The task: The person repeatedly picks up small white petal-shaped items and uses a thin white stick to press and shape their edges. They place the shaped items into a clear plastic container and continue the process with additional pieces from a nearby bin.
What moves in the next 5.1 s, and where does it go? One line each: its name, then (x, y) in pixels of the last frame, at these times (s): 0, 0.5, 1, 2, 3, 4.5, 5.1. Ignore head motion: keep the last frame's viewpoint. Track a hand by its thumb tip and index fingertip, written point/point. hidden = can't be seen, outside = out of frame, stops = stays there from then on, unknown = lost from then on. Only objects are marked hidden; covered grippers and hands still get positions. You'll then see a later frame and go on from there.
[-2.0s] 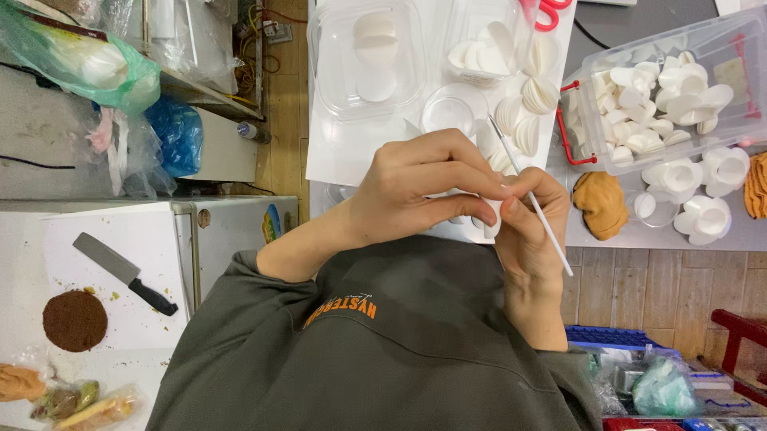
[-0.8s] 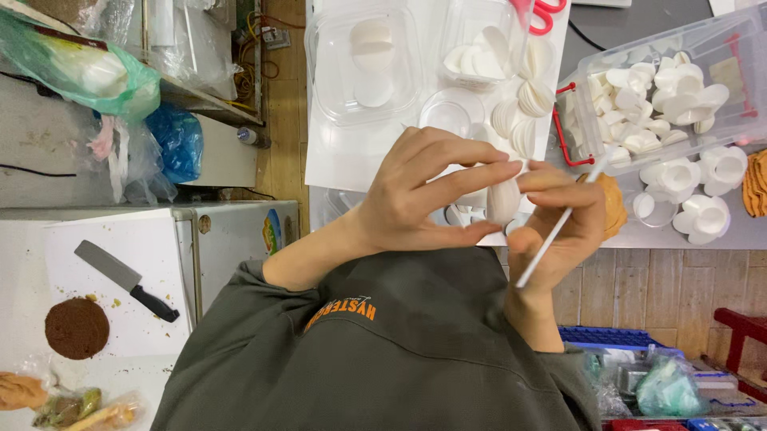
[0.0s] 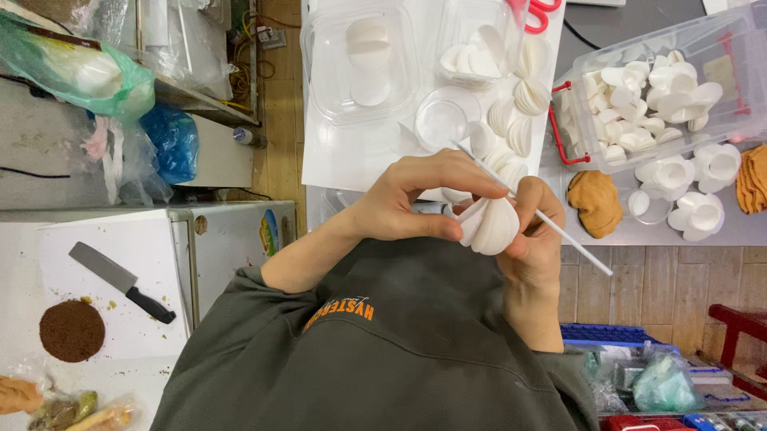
thin white brush: (536, 212) (541, 215) (542, 210) (533, 210) (534, 207) (585, 221) (557, 201)
layered white petal fan: (490, 225) (490, 219) (488, 209) (473, 210) (486, 216) (544, 206) (500, 162)
left hand: (462, 241)/(493, 194) (473, 260)/(502, 195) (473, 230)/(504, 188) (469, 238)/(491, 186) (458, 237)/(487, 193) (520, 237)/(564, 177) (431, 189)/(430, 137)
right hand: (518, 244)/(519, 221) (509, 243)/(516, 226) (498, 224)/(526, 219) (495, 234)/(514, 215) (510, 233)/(513, 214) (557, 223)/(563, 221) (542, 191)/(552, 200)

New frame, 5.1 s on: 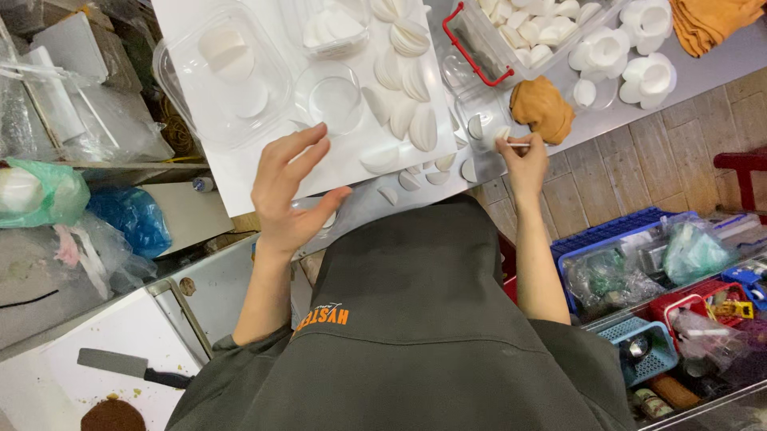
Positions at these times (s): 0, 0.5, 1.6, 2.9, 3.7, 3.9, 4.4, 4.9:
thin white brush: (518, 144) (560, 177) (459, 183) (450, 166) (467, 170) (472, 170) (469, 168) (478, 157)
left hand: (355, 186)/(326, 139) (310, 173)/(303, 155) (288, 5)/outside (326, 55)/(351, 45) (340, 13)/(330, 3) (335, 11)/outside (334, 7)/(327, 11) (339, 5)/outside
right hand: (500, 140)/(513, 145) (546, 164)/(559, 149) (435, 158)/(429, 148) (425, 146)/(415, 137) (441, 147)/(433, 136) (444, 146)/(436, 137) (441, 147)/(436, 134) (449, 137)/(446, 122)

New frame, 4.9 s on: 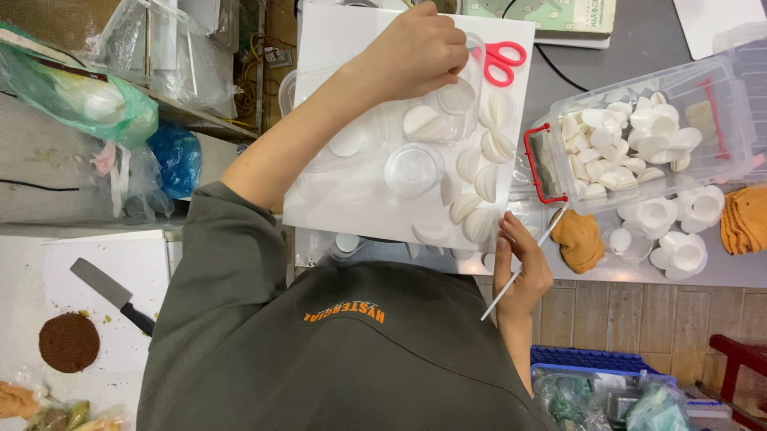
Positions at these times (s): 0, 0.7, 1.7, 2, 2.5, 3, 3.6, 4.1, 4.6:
thin white brush: (523, 265) (549, 265) (470, 254) (540, 155) (472, 216) (503, 211) (509, 218) (482, 205) (462, 218)
white wafer petal disc: hidden (428, 141) (396, 261) (356, 246) (409, 213) (446, 214) (449, 215) (416, 210) (389, 243)
white wafer petal disc: hidden hidden hidden hidden hidden hidden hidden (386, 212) (370, 229)
left hand: (454, 85)/(446, 69) (419, 126)/(423, 115) (372, 271)/(369, 267) (352, 234)/(347, 229) (374, 212)/(354, 187) (347, 162)/(333, 134) (343, 156)/(333, 148) (370, 213)/(366, 205) (358, 238)/(360, 225)
right hand: (503, 235)/(506, 222) (511, 237)/(517, 223) (428, 259)/(428, 251) (486, 118)/(490, 120) (422, 208)/(426, 195) (455, 202)/(461, 189) (460, 204)/(467, 191) (434, 203)/(432, 184) (416, 231)/(415, 212)

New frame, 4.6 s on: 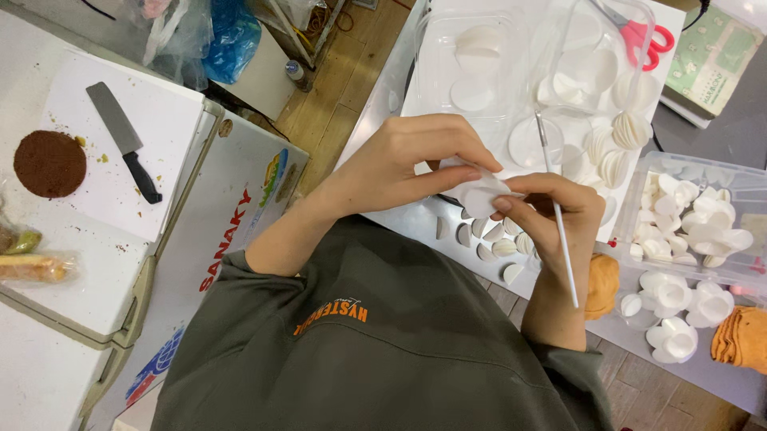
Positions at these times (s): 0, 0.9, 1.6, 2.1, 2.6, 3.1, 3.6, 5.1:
thin white brush: (557, 210) (553, 217) (550, 211) (562, 216) (538, 235) (549, 242) (546, 274) (639, 211)
white wafer petal disc: (482, 198) (482, 192) (522, 237) (499, 167) (486, 215) (481, 237) (484, 240) (465, 198)
white wafer petal disc: (470, 175) (479, 182) (522, 237) (499, 167) (486, 215) (481, 237) (484, 240) (465, 198)
left hand: (474, 175)/(489, 162) (494, 197)/(508, 174) (479, 235)/(492, 225) (465, 199)/(477, 201) (452, 243)/(463, 248) (461, 256)/(476, 221) (457, 264)/(478, 221) (436, 194)/(451, 192)
right hand: (499, 202)/(509, 182) (507, 203)/(514, 198) (575, 247)/(536, 215) (518, 195)/(524, 189) (489, 215)/(503, 184) (488, 234)/(506, 181) (469, 241)/(483, 249) (683, 230)/(651, 202)

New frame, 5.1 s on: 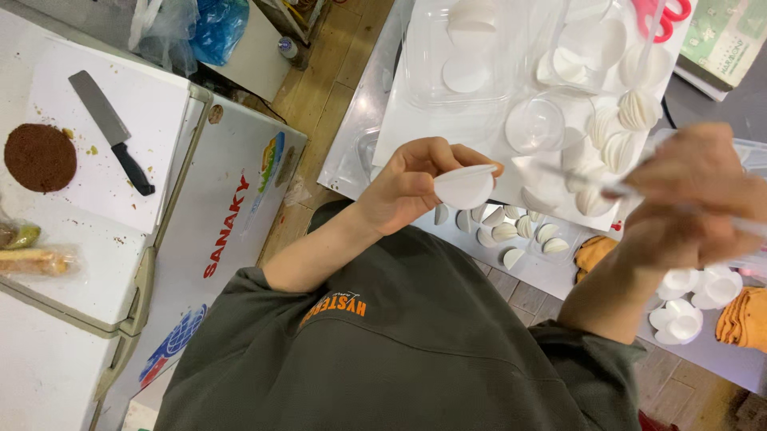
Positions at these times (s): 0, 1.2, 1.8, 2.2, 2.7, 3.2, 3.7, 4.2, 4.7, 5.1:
thin white brush: (653, 198) (621, 125) (619, 263) (619, 259) (559, 236) (636, 243) (644, 242) (600, 213) (597, 213) (631, 224)
white wafer petal disc: (465, 186) (472, 193) (490, 221) (503, 240) (519, 264) (584, 224) (594, 215) (539, 185) (530, 189) (560, 194)
white wafer petal disc: hidden hidden hidden hidden hidden hidden hidden (568, 149) (558, 155) (560, 177)
left hand: (434, 182)/(451, 179) (453, 211)/(506, 136) (458, 192)/(530, 162) (458, 196)/(530, 161) (505, 254)/(568, 247) (592, 56)/(594, 50) (606, 47)/(645, 23) (556, 147)/(571, 126) (522, 151)/(517, 146) (526, 186)/(523, 184)
right hand: (702, 219)/(667, 187) (567, 119)/(589, 131) (554, 242)/(544, 217) (550, 240)/(538, 223) (544, 270)/(530, 235) (604, 227)/(609, 228) (616, 222)/(620, 224) (551, 192)/(566, 191) (540, 190)/(558, 192) (570, 198)/(586, 204)

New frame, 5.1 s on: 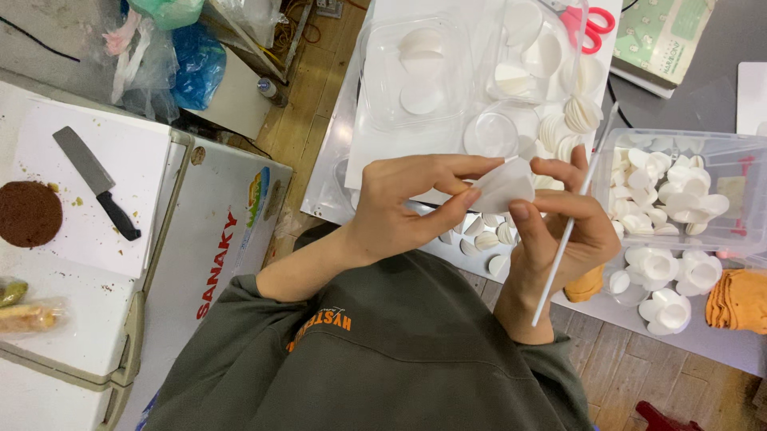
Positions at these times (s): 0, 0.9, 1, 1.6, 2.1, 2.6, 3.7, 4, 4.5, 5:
thin white brush: (574, 215) (576, 207) (575, 207) (560, 207) (552, 198) (528, 209) (536, 232) (544, 228) (523, 181) (540, 182)
white wafer petal disc: (506, 195) (505, 191) (505, 192) (490, 197) (484, 204) (464, 213) (435, 190) stops
white wafer petal disc: (503, 180) (502, 188) (503, 188) (490, 195) (485, 202) (465, 211) hidden hidden hidden hidden
white wafer petal disc: hidden hidden hidden hidden hidden hidden (424, 99) (425, 98) (451, 154) (475, 159)
left hand: (472, 191)/(469, 190) (473, 203)/(467, 207) (472, 204)/(466, 209) (478, 192)/(468, 171) (480, 211)/(463, 166) (446, 215)/(447, 205) (411, 87)/(399, 87) (412, 92)/(408, 80) (441, 137)/(454, 113) (464, 152)/(459, 129)
right hand: (518, 198)/(534, 202) (517, 186)/(535, 193) (517, 187)/(535, 193) (493, 195)/(516, 200) (476, 227)/(508, 197) (477, 205)/(489, 201) (496, 211)/(500, 211) (502, 206)/(507, 204) (482, 158)/(481, 144) (502, 158)/(499, 153)

